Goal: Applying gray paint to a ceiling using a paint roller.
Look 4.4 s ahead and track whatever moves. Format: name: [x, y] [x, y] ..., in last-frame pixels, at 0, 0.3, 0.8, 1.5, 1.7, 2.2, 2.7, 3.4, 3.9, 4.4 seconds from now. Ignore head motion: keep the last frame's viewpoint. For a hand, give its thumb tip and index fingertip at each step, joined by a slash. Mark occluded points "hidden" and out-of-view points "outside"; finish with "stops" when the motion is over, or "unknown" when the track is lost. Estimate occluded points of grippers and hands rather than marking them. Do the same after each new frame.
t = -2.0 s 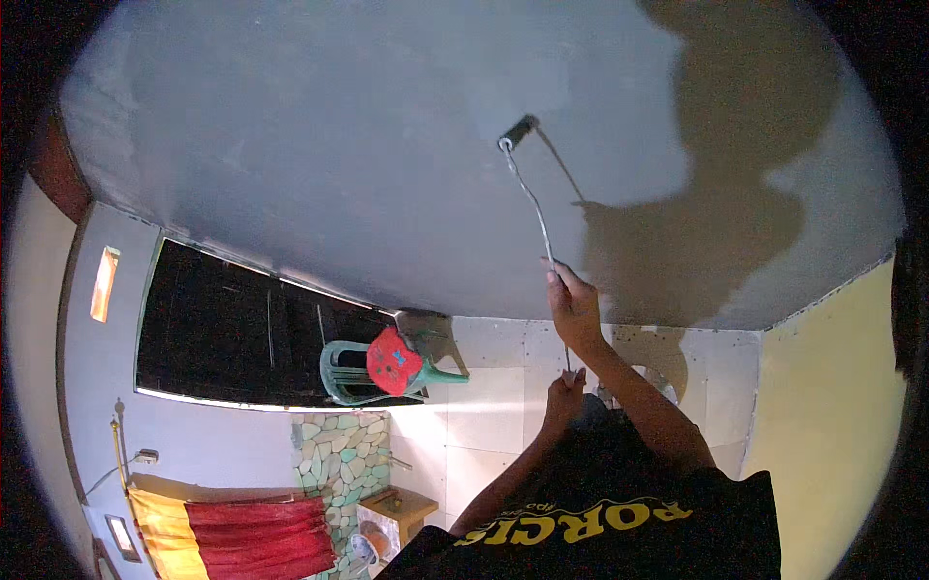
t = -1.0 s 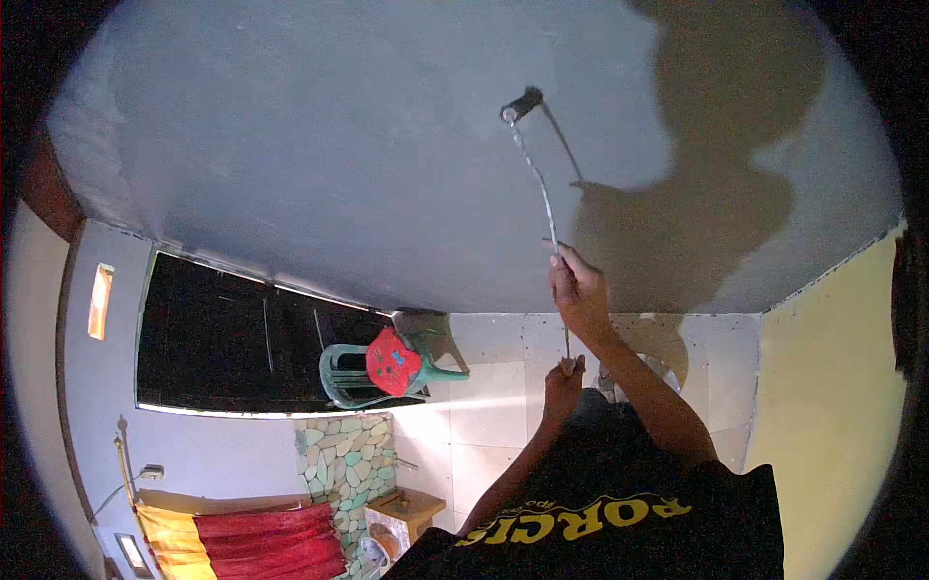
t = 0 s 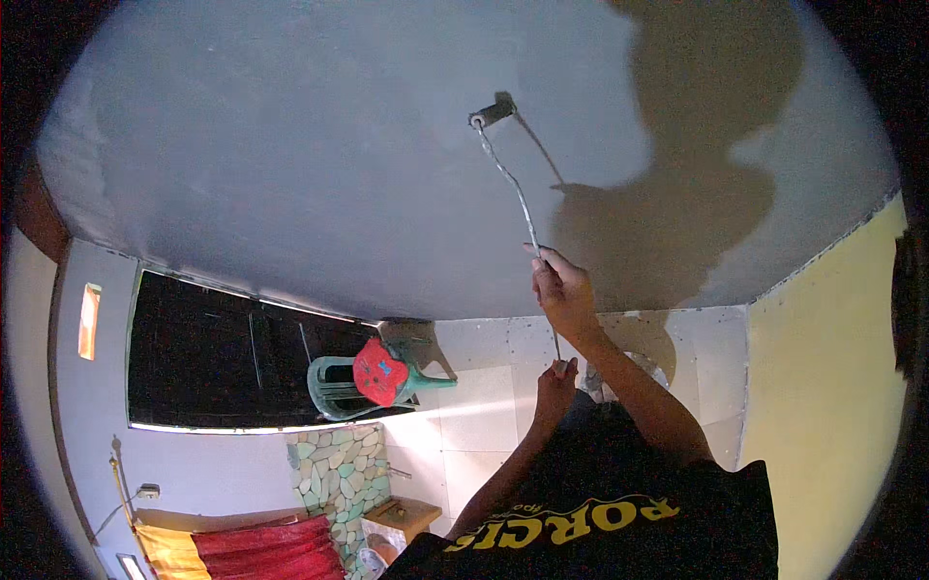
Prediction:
long-handled paint roller with orange grip: [527, 215] [537, 217] [523, 224] [515, 217] [526, 233] [514, 232] [516, 232] [508, 223] [482, 232] [463, 221]
left hand: [571, 364]/[570, 376] [571, 367]/[567, 376] [567, 367]/[563, 382] [562, 363]/[561, 376] [568, 372]/[565, 386] [564, 372]/[562, 382] [561, 372]/[559, 385] [547, 369]/[547, 380] [538, 369]/[542, 381] [539, 361]/[538, 375]
right hand: [536, 269]/[531, 250] [539, 270]/[533, 254] [532, 274]/[526, 259] [524, 267]/[514, 252] [532, 280]/[526, 267] [520, 280]/[514, 265] [524, 282]/[517, 267] [512, 277]/[505, 267] [495, 283]/[489, 273] [479, 280]/[468, 267]

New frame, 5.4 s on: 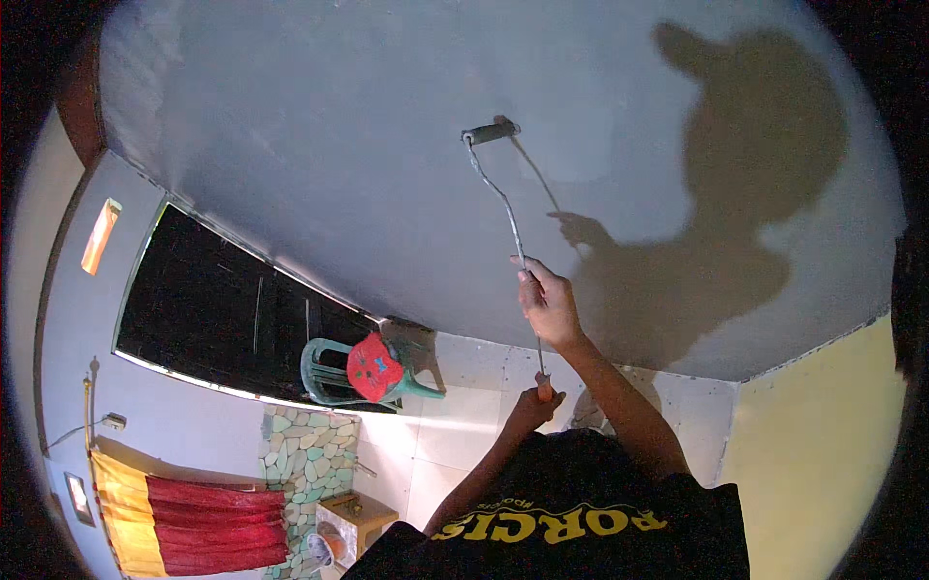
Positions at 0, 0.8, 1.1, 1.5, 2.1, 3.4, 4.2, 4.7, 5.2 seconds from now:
long-handled paint roller with orange grip: [515, 232] [527, 215] [521, 243] [518, 232] [538, 228] [565, 226] [562, 239] [601, 242] [658, 251]
left hand: [563, 397]/[552, 404] [558, 389]/[546, 396] [558, 403]/[547, 410] [559, 396]/[548, 404] [560, 397]/[547, 401] [559, 389]/[543, 395] [577, 405]/[567, 408] [582, 417]/[580, 408] [534, 419]/[531, 429]
right hand: [524, 276]/[516, 260] [532, 264]/[522, 249] [527, 281]/[518, 266] [527, 274]/[518, 258] [541, 272]/[535, 255] [559, 270]/[547, 259] [562, 278]/[556, 261] [607, 289]/[605, 271] [647, 294]/[648, 278]

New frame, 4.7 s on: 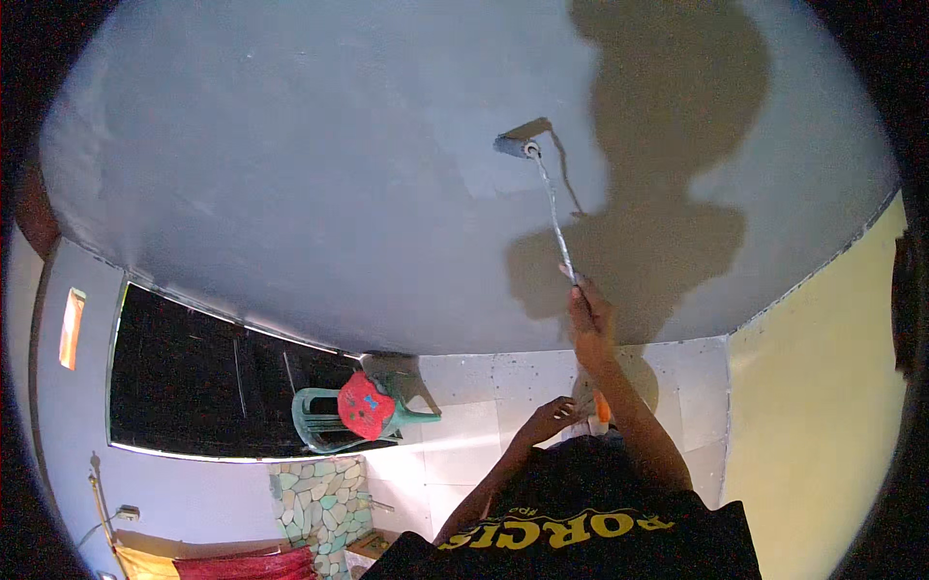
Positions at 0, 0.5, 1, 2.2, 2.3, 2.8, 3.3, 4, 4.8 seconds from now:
long-handled paint roller with orange grip: [562, 245] [621, 241] [629, 223] [622, 218] [622, 236] [614, 233] [610, 220] [606, 235] [599, 232]
left hand: [580, 415]/[575, 405] [533, 425]/[532, 434] [511, 464]/[505, 458] [512, 451]/[508, 451] [514, 449]/[510, 448] stops
right hand: [578, 292]/[572, 274] [619, 286]/[616, 269] [624, 274]/[625, 256] [613, 275]/[617, 254] [612, 283]/[614, 265] [606, 280]/[605, 264] [603, 269]/[605, 251] [600, 274]/[597, 261] [592, 273]/[595, 254]

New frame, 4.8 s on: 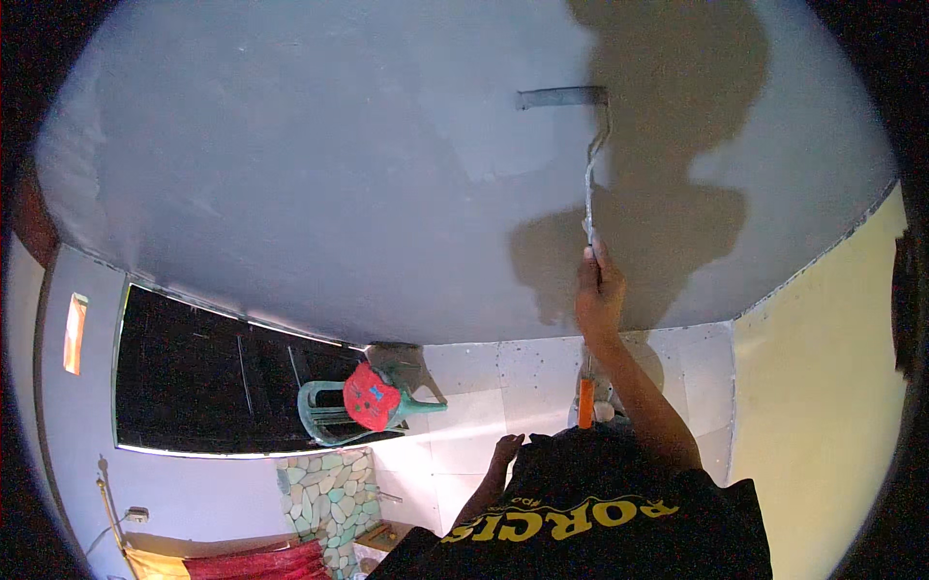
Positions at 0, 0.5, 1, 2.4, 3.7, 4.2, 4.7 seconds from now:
long-handled paint roller with orange grip: [588, 213] [585, 201] [583, 199] [572, 198] [558, 198] [564, 200] [550, 190]
right hand: [583, 255]/[585, 235] [581, 250]/[582, 232] [580, 249]/[581, 228] [576, 249]/[576, 225] [571, 257]/[570, 223] [563, 254]/[560, 228] [553, 242]/[551, 219]

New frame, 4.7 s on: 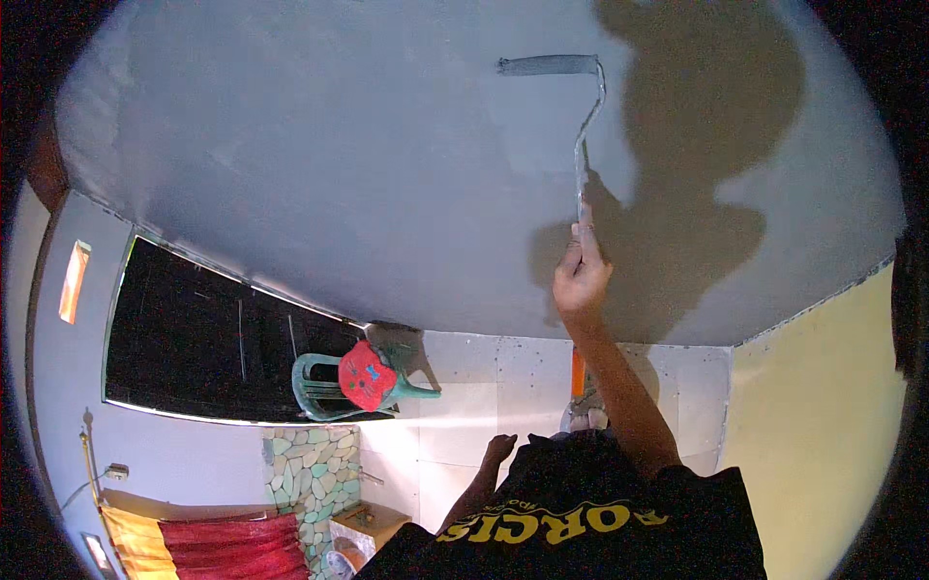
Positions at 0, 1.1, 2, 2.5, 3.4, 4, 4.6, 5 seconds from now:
long-handled paint roller with orange grip: [579, 190] [568, 228] [567, 228] [562, 232] [552, 247] [544, 252] [528, 254] [528, 247]
left hand: [515, 438]/[510, 441] [585, 384]/[580, 365] [575, 384]/[572, 376] [570, 387]/[563, 375] [569, 392]/[572, 387] [565, 398]/[565, 405] [567, 397]/[563, 410] [558, 391]/[550, 404]
right hand: [575, 243]/[577, 219] [562, 270]/[564, 246] [556, 269]/[561, 244] [553, 274]/[559, 246] [546, 286]/[553, 258] [540, 292]/[546, 262] [527, 294]/[532, 269] [525, 290]/[529, 265]

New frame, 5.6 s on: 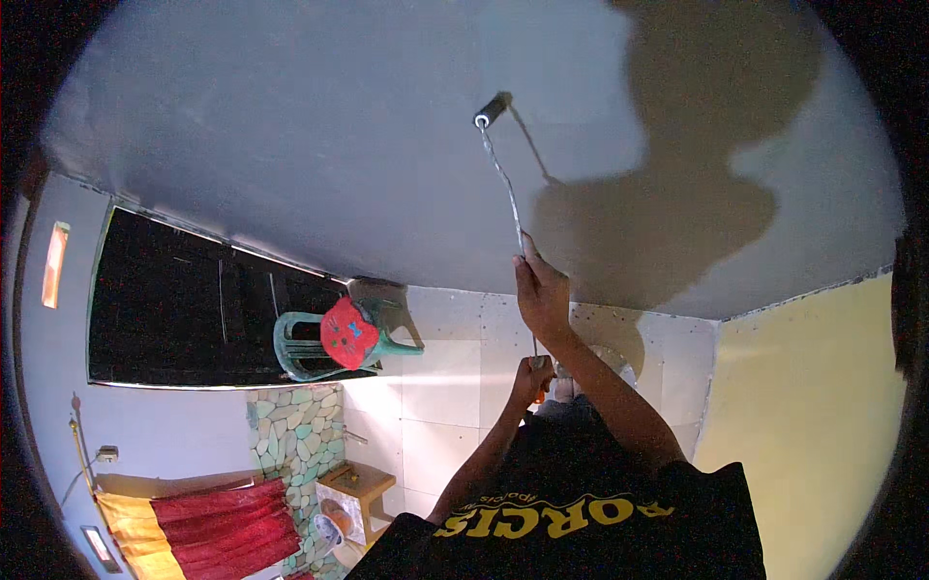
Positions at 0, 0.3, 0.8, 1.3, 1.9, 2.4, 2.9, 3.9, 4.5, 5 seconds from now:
long-handled paint roller with orange grip: [517, 220] [515, 211] [512, 216] [502, 253] [500, 239] [504, 240] [501, 236] [559, 320] [523, 342] [480, 387]
left hand: [549, 366]/[544, 376] [548, 361]/[546, 370] [547, 367]/[547, 372] [555, 380]/[556, 377] [553, 375]/[554, 374] [553, 376]/[552, 379] [554, 374]/[551, 377] [510, 404]/[505, 405] [501, 457]/[495, 455] [497, 457]/[495, 459]
right hand: [516, 261]/[522, 232] [514, 256]/[520, 226] [514, 262]/[520, 233] [516, 299]/[520, 271] [508, 274]/[511, 247] [509, 274]/[513, 247] [509, 273]/[513, 245] [540, 343]/[539, 328] [508, 370]/[502, 365] [474, 387]/[472, 384]

